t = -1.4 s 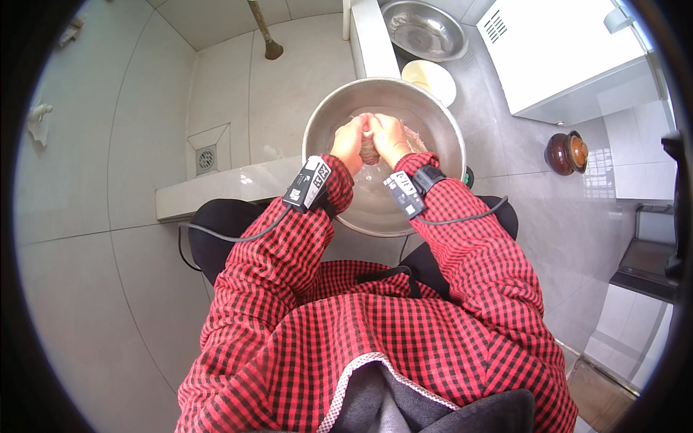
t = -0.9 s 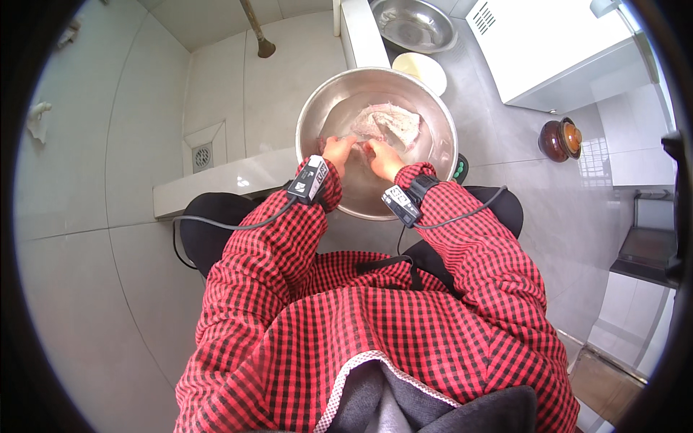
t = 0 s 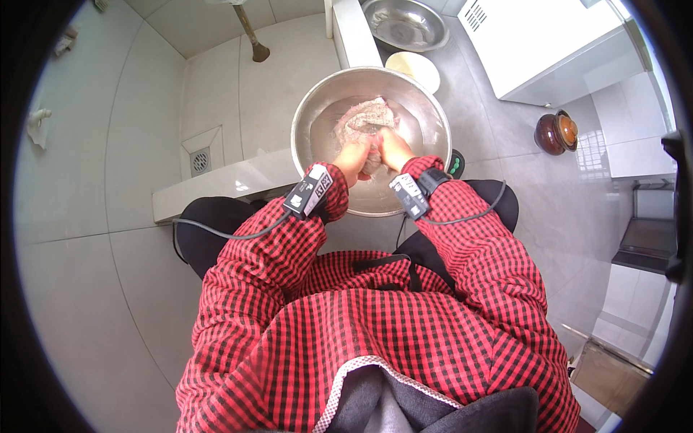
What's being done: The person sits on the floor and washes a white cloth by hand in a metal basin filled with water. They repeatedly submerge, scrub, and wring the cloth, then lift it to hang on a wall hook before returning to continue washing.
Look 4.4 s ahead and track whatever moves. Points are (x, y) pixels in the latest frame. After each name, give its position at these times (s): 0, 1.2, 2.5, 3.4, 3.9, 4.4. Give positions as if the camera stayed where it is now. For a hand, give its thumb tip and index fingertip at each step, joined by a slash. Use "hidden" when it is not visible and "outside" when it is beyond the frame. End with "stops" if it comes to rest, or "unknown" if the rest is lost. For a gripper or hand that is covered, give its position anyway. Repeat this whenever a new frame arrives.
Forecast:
white and pink cloth: (366, 126) (384, 136) (381, 129) (366, 130) (388, 116) (378, 118)
left hand: (366, 138)/(372, 147) (331, 118)/(344, 121) (325, 118)/(344, 123) (360, 143)/(361, 134) (352, 118)/(361, 111) (339, 105)/(345, 105)
right hand: (371, 141)/(373, 137) (325, 123)/(329, 133) (326, 130)/(328, 135) (372, 127)/(370, 127) (405, 108)/(404, 103) (403, 110)/(403, 108)

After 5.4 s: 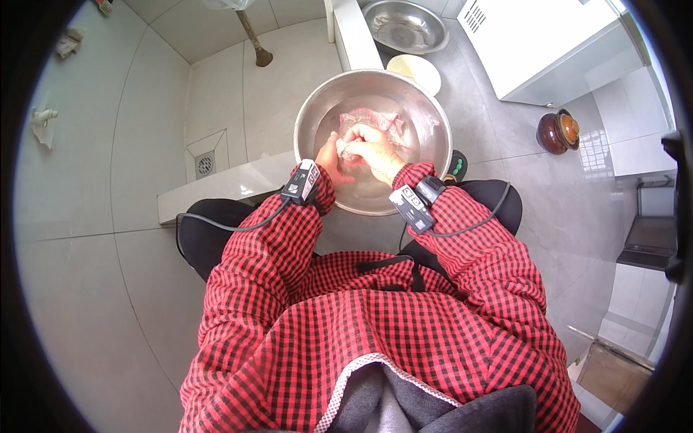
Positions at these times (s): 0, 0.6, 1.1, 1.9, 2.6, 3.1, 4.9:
white and pink cloth: (366, 128) (374, 128) (364, 130) (374, 131) (361, 134) (374, 136) (355, 143)
left hand: (333, 132)/(348, 142) (347, 126)/(350, 138) (349, 146)/(352, 150) (352, 128)/(360, 130) (338, 146)/(343, 152) (333, 127)/(349, 131) (353, 141)/(356, 142)
right hand: (346, 146)/(346, 143) (346, 117)/(346, 124) (367, 152)/(365, 145) (337, 130)/(341, 138) (360, 156)/(361, 150) (327, 135)/(333, 140) (348, 126)/(353, 128)

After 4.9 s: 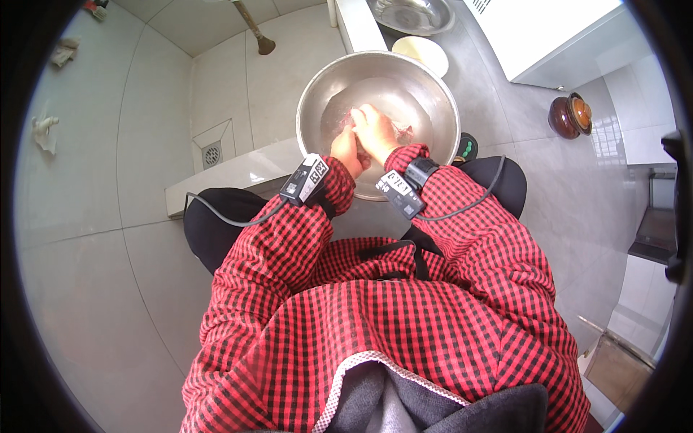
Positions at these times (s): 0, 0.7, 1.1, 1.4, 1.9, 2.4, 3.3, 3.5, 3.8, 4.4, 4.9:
white and pink cloth: (363, 130) (342, 130) (345, 112) (371, 139) (346, 139) (337, 112) (368, 113) (357, 120) (373, 119) (361, 115) (359, 111)
left hand: (360, 129)/(364, 129) (322, 111)/(348, 114) (328, 98)/(346, 104) (351, 114)/(360, 115) (331, 116)/(347, 127) (324, 98)/(345, 106) (346, 121)/(342, 133) (344, 111)/(355, 121) (358, 91)/(372, 96) (343, 89)/(365, 96) (350, 75)/(355, 81)
right hand: (355, 112)/(360, 115) (340, 127)/(342, 127) (339, 112)/(341, 119) (369, 103)/(375, 118) (346, 128)/(342, 127) (332, 110)/(335, 116) (380, 123)/(382, 116) (361, 126)/(360, 121) (369, 110)/(361, 111) (350, 94)/(358, 93) (360, 81)/(372, 59)

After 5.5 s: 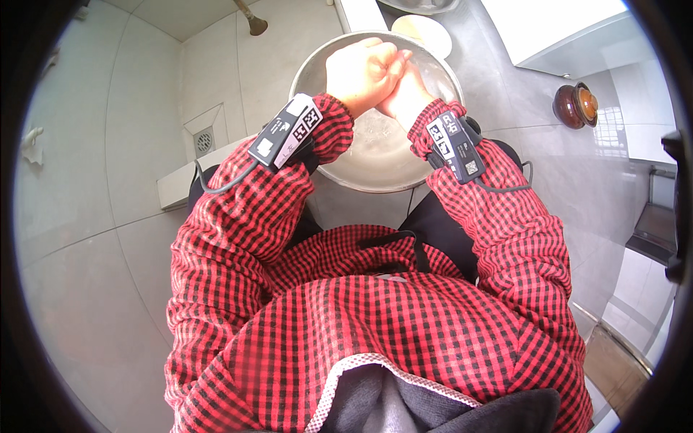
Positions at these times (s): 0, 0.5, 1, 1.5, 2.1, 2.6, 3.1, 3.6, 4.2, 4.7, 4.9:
white and pink cloth: hidden hidden (315, 92) (355, 144) (318, 94) (257, 70) (330, 96) (275, 88) (296, 79) (326, 91) (337, 102)
large stainless steel basin: (376, 111) (376, 111) (388, 108) (392, 83) (344, 56) (261, 20) (346, 52) (295, 36) (321, 25) (353, 38) (362, 47)
left hand: (404, 56)/(386, 64) (367, 81)/(362, 74) (277, 69)/(278, 81) (335, 112)/(341, 143) (293, 87)/(298, 91) (219, 72)/(230, 69) (295, 86)/(309, 87) (247, 77)/(254, 83) (266, 61)/(282, 71) (292, 71)/(306, 73) (300, 80)/(317, 82)
right hand: (387, 47)/(367, 46) (353, 67)/(337, 78) (419, 185)/(404, 172) (441, 126)/(440, 123) (368, 47)/(362, 38) (288, 11)/(280, 6) (368, 30)/(362, 25) (294, 17)/(290, 14) (335, 8)/(329, 5) (358, 14)/(357, 8) (353, 22)/(355, 13)

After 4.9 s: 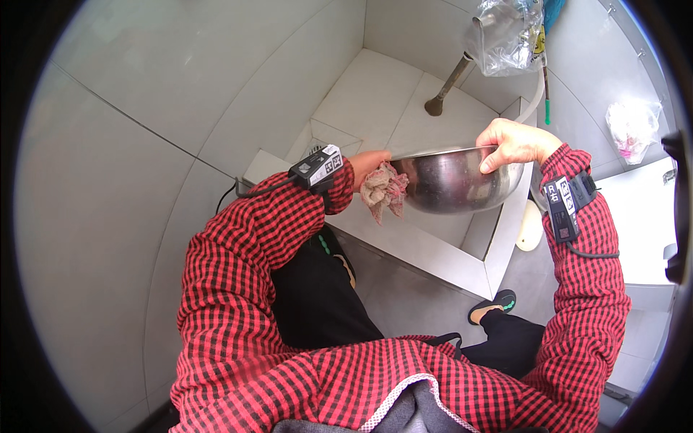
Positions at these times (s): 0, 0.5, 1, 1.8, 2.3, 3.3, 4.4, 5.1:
white and pink cloth: (383, 188) (340, 167) (281, 159) (390, 123) (376, 152) stops
large stainless steel basin: (454, 180) (415, 150) (372, 126) (365, 130) stops
left hand: (393, 157)/(402, 172) (346, 122)/(352, 145) (296, 107)/(302, 115) (374, 129)/(369, 117) (278, 94)/(276, 88) outside (459, 163)/(457, 178) (469, 194)/(466, 206)
right hand: (486, 173)/(490, 166) (443, 173)/(445, 165) (376, 162)/(381, 159) (381, 115)/(373, 110) (425, 155)/(426, 145) (493, 234)/(488, 231) (530, 228)/(517, 236) (523, 223)/(507, 228)

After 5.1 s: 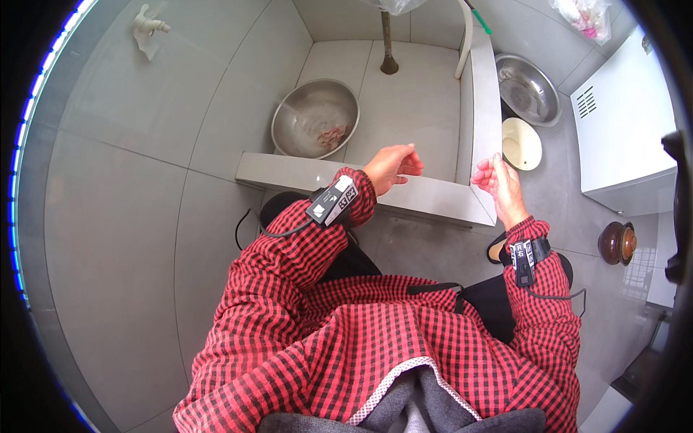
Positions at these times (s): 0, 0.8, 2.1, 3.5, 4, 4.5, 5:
left hand: (413, 146)/(413, 160) (415, 145)/(415, 159) (407, 135)/(409, 149) (404, 427)/(430, 430) (390, 412)/(419, 417) (389, 409)/(418, 416) (393, 395)/(419, 404)
right hand: (498, 154)/(481, 167) (491, 153)/(477, 165) (485, 150)/(471, 163) (432, 184)/(450, 167) (428, 197)/(444, 178) (435, 193)/(457, 177) (448, 198)/(457, 183)

